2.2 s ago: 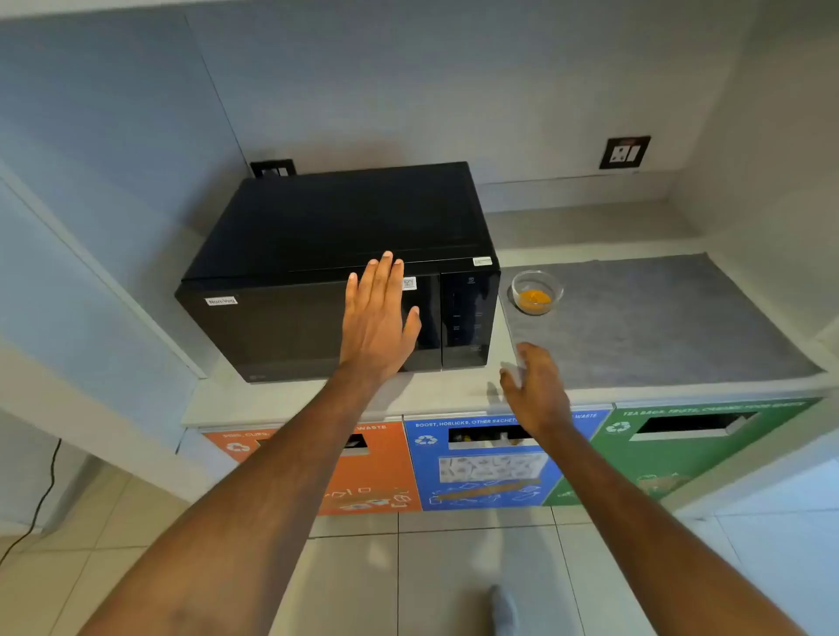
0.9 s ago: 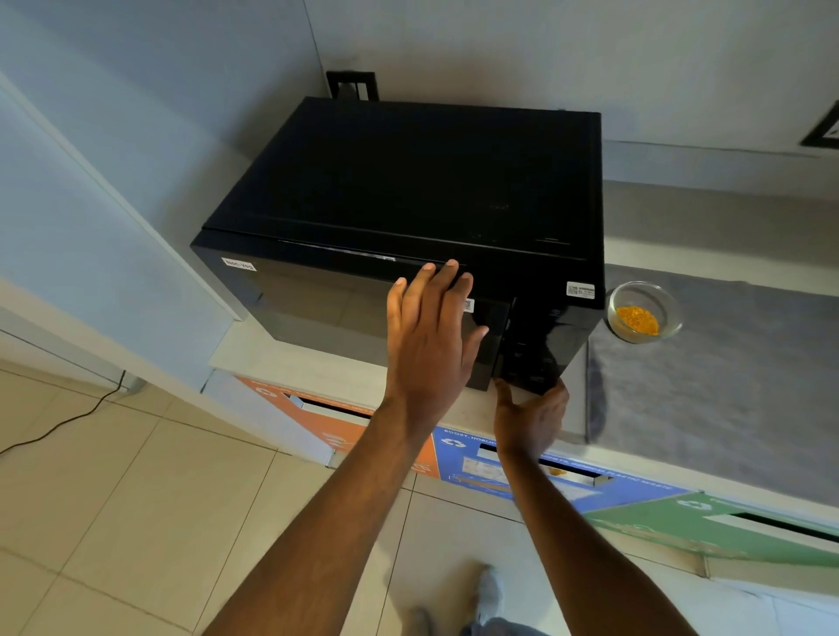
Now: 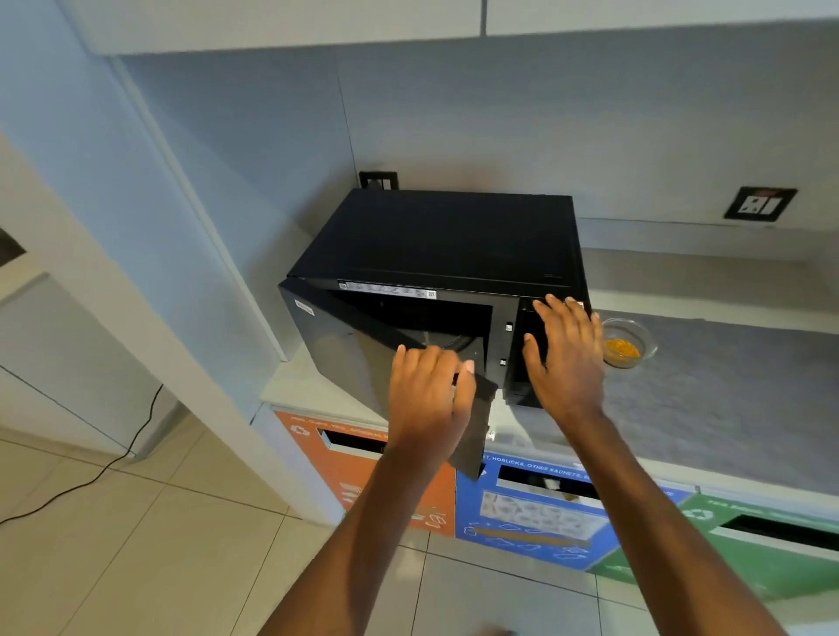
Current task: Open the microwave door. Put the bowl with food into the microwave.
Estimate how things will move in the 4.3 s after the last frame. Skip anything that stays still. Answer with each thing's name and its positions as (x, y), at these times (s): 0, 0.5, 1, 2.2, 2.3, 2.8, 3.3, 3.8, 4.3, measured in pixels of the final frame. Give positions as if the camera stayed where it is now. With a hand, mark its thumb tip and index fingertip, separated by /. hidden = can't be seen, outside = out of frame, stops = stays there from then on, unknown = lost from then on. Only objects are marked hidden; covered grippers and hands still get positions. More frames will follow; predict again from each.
black microwave door: (383, 371) (317, 425) (235, 428) (230, 419) stops
small glass bowl with orange food: (625, 344) (625, 344) (625, 344) (625, 344) (625, 344) (626, 341) (627, 343) (631, 384) (594, 442)
left hand: (456, 365)/(454, 378) (363, 395)/(331, 369) (300, 409)/(253, 385) (622, 375)/(600, 365) (620, 366)/(599, 357) (610, 340)/(608, 349) (615, 342)/(604, 340) (616, 383)/(611, 373) (575, 445)/(561, 421)
right hand: (533, 335)/(544, 302) (527, 337)/(545, 304) (527, 339)/(544, 303) (655, 388)/(666, 382) (656, 380)/(669, 374) (656, 349)/(650, 344) (647, 353)/(647, 348) (660, 388)/(652, 394) (619, 451)/(610, 453)

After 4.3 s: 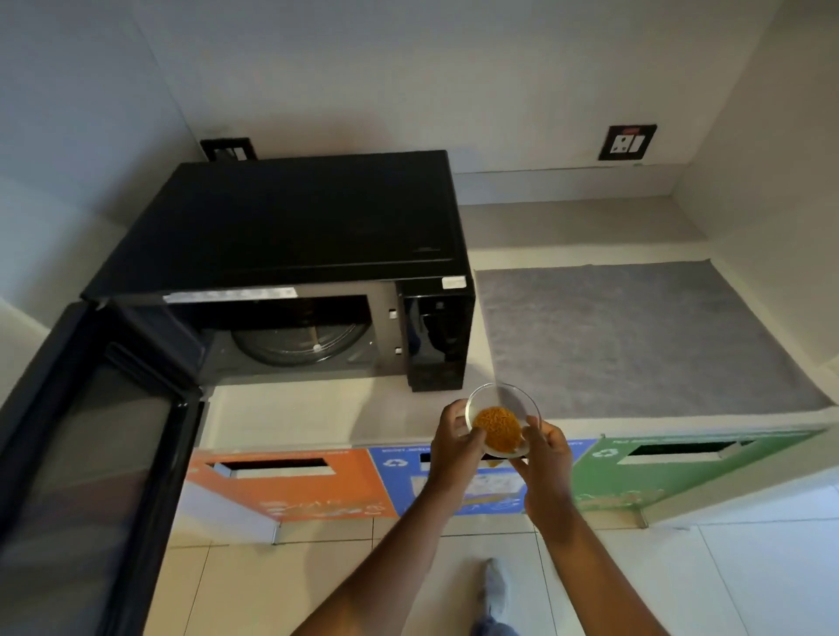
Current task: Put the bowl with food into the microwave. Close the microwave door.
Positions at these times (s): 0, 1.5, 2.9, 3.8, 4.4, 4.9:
black microwave door: (92, 475) (92, 475) (92, 475) outside (198, 450) (239, 378)
small glass bowl with orange food: (501, 420) (300, 314) (272, 316) (272, 316) (272, 316) hidden
left hand: (481, 429)/(466, 404) (277, 317)/(274, 315) (253, 386)/(233, 373) (114, 446)/(31, 423) (297, 409)/(249, 353) (346, 332)/(308, 290)
right hand: (525, 424)/(518, 427) (316, 318)/(315, 317) (321, 367)/(330, 381) (405, 329)/(430, 282) (403, 324)/(432, 281) (379, 333)/(428, 280)

